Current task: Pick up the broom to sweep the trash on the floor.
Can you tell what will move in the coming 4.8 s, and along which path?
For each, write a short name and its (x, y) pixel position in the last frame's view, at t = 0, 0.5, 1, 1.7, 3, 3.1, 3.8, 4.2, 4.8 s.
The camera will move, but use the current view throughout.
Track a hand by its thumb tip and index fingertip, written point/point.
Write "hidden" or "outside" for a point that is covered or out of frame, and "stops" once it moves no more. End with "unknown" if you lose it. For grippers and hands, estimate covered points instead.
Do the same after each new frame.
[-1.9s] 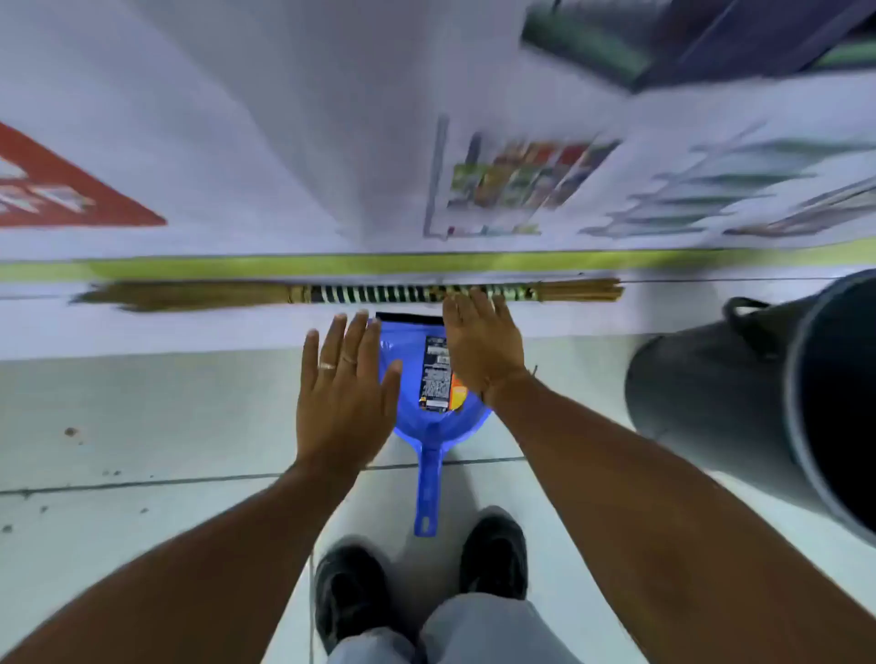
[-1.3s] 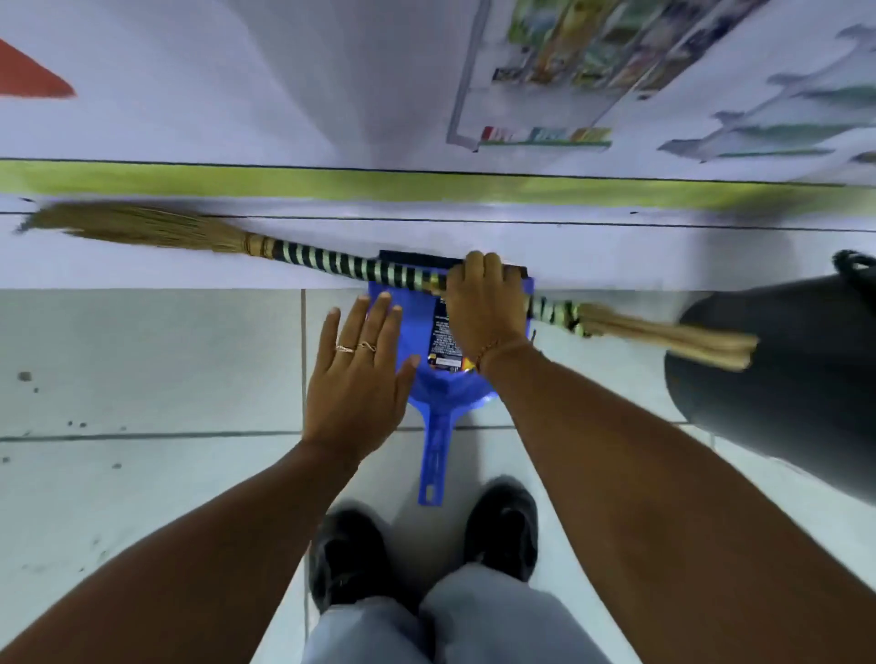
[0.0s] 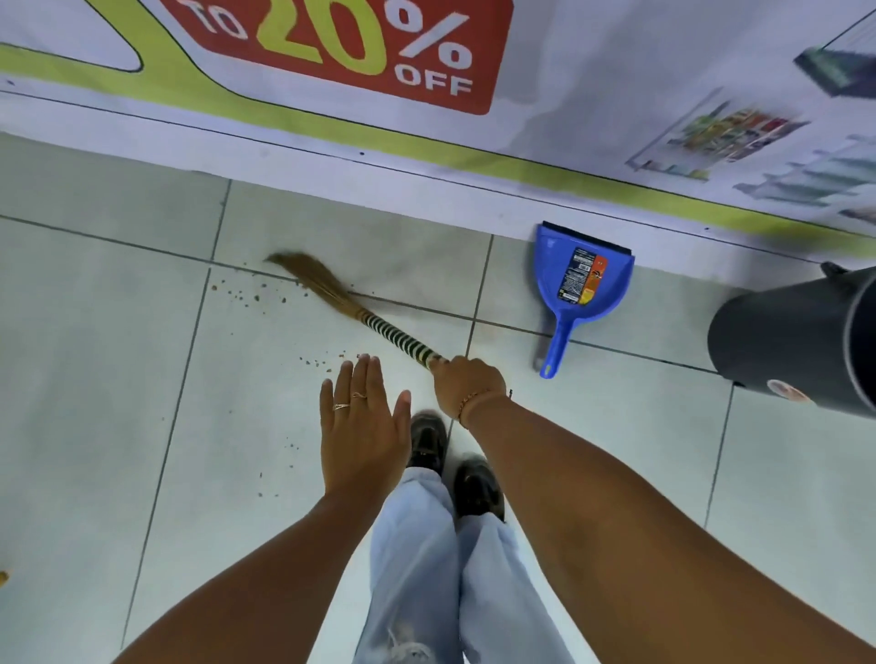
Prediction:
straw broom with striped handle: (409, 345) (447, 367) (384, 453) (293, 613) (88, 619) (85, 637) (125, 601) outside (291, 520)
left hand: (400, 396)/(366, 373) (380, 469)/(340, 444) (334, 502)/(302, 467) outside/(117, 626) (62, 663)/(41, 620) outside/(41, 631) outside/(51, 651) (166, 662)/(147, 622) (221, 602)/(215, 570)
right hand: (448, 375)/(442, 362) (496, 411)/(483, 375) (412, 474)/(417, 459) (342, 606)/(361, 575) (189, 650)/(197, 593) (179, 650)/(189, 606) (225, 623)/(230, 580) (298, 652)/(274, 617) (360, 517)/(368, 501)

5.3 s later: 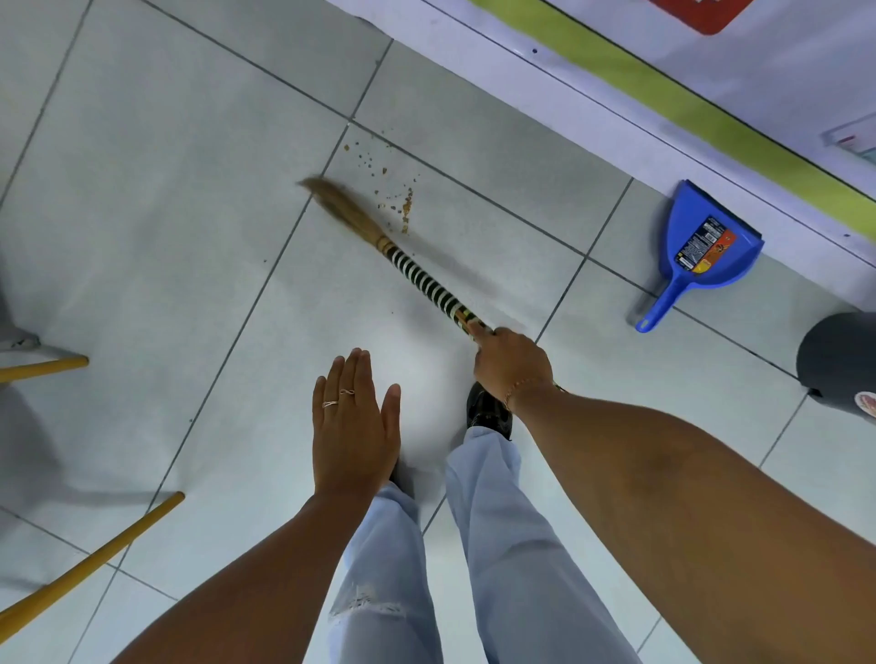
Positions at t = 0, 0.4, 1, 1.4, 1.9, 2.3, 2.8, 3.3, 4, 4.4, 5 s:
straw broom with striped handle: (438, 294) (484, 377) (507, 272) (462, 255) (341, 339) (310, 278) (306, 234) (415, 178) (486, 154) (487, 162) (513, 204)
left hand: (392, 378)/(358, 365) (451, 371)/(419, 347) (460, 333)/(424, 319) (336, 286)/(325, 267) (217, 259)/(230, 237) (194, 247)/(204, 216) (147, 202)/(168, 195) (262, 154)/(261, 129) (417, 120)/(395, 98) (418, 137)/(398, 113) (404, 142)/(383, 123)
right hand: (485, 349)/(472, 317) (540, 391)/(522, 383) (564, 295)/(548, 286) (509, 327)/(506, 302) (312, 370)/(329, 367) (285, 315)/(301, 313) (279, 299)/(312, 275) (420, 220)/(432, 226) (529, 191)/(524, 183) (534, 187)/(529, 178) (562, 274)/(560, 252)

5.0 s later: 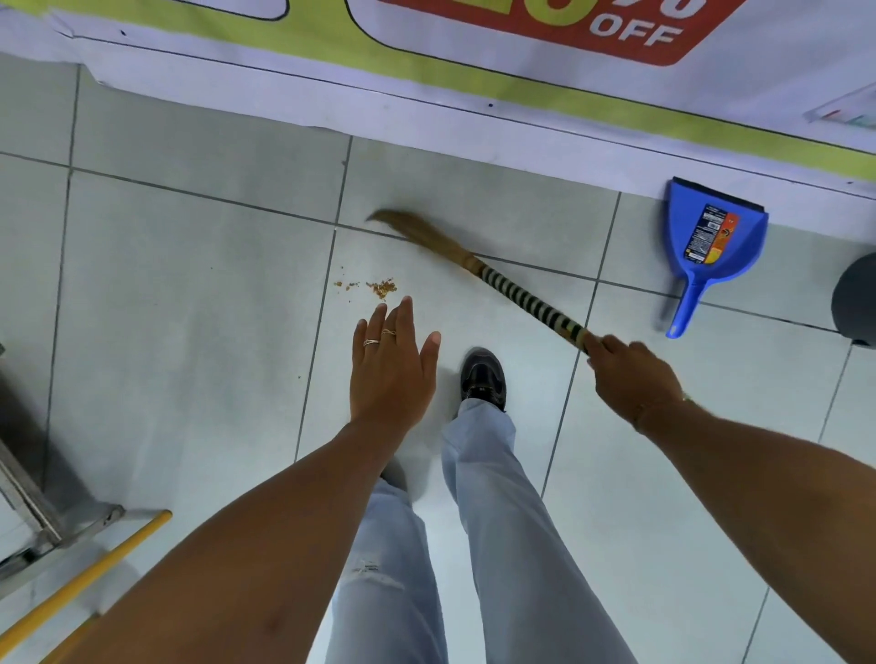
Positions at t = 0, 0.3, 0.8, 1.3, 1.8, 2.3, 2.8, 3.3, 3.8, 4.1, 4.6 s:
straw broom with striped handle: (530, 303) (488, 396) (380, 422) (416, 360) (434, 314) (432, 308) (411, 249) (412, 292) (440, 340) (486, 363) (760, 364)
left hand: (434, 333)/(401, 300) (377, 380)/(352, 341) (291, 454)/(274, 419) (322, 433)/(301, 392) (379, 384)/(350, 354) (381, 397)/(354, 366) (345, 379)/(320, 349) (351, 405)/(327, 374) (382, 422)/(357, 388) (400, 445)/(377, 407) (668, 403)/(661, 371)
right hand: (599, 363)/(589, 337) (513, 442)/(517, 434) (394, 466)/(404, 459) (448, 425)/(453, 404) (472, 354)/(470, 339) (494, 370)/(482, 340) (444, 286)/(449, 275) (465, 327)/(458, 311) (498, 363)/(489, 348) (566, 436)/(552, 406) (773, 431)/(764, 440)

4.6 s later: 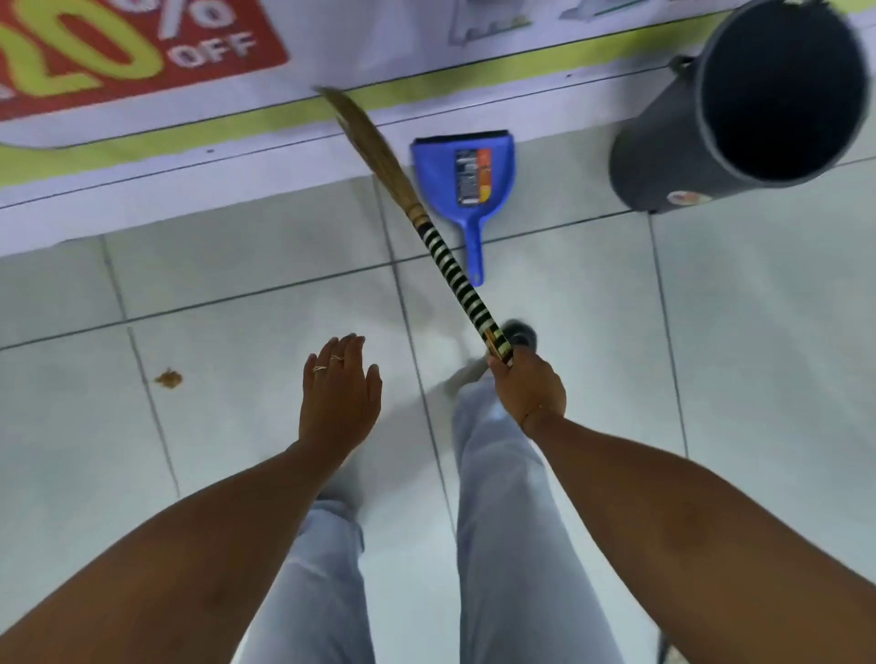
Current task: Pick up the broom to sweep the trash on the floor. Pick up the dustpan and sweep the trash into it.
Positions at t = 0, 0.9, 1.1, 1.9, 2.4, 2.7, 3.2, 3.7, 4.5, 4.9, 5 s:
straw broom with striped handle: (465, 294) (534, 277) (546, 285) (380, 347) (215, 415) (225, 422) (265, 402) (284, 422) (272, 434) (253, 477) (245, 475)
blue plastic dustpan: (467, 178) (466, 181) (469, 195) (252, 340) (101, 480) (133, 487) (143, 456) (139, 457) (139, 491) (119, 507) (96, 507)
brown trash crumbs: (168, 379) (168, 379) (168, 379) (168, 379) (168, 379) (168, 379) (168, 379) (167, 422) (198, 451) (179, 459) (157, 453)
left hand: (368, 375)/(357, 346) (487, 251)/(456, 237) (475, 269)/(459, 261) (262, 454)/(242, 433) (123, 576)/(106, 566) (151, 565)/(134, 542) (160, 520)/(141, 503) (139, 527)/(117, 505) (146, 563)/(124, 542) (134, 579)/(123, 562) (126, 581)/(112, 570)
right hand: (493, 352)/(509, 360) (552, 325)/(547, 319) (557, 334)/(557, 335) (382, 401)/(402, 398) (230, 455)/(252, 441) (234, 448)/(251, 423) (277, 426)/(287, 412) (304, 437)/(305, 424) (284, 459)/(290, 448) (273, 498)/(271, 492) (260, 505)/(262, 492)

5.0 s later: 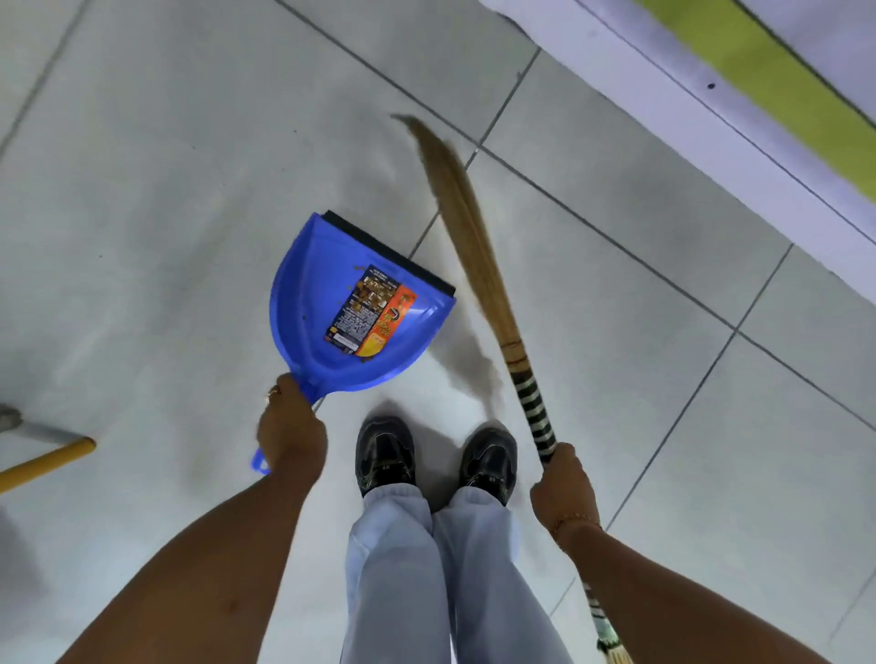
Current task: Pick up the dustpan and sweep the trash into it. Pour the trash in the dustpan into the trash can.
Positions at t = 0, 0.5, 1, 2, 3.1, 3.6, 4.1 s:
straw broom with striped handle: (539, 424) (684, 400) outside outside outside outside outside
blue plastic dustpan: (353, 309) (521, 255) outside outside outside outside outside
brown trash crumbs: (372, 290) (489, 218) (706, 270) outside hidden hidden hidden
left hand: (303, 420)/(290, 390) (465, 453)/(432, 394) (847, 598)/(806, 517) outside outside outside outside
right hand: (548, 478)/(546, 461) (687, 497)/(697, 452) outside outside outside outside outside

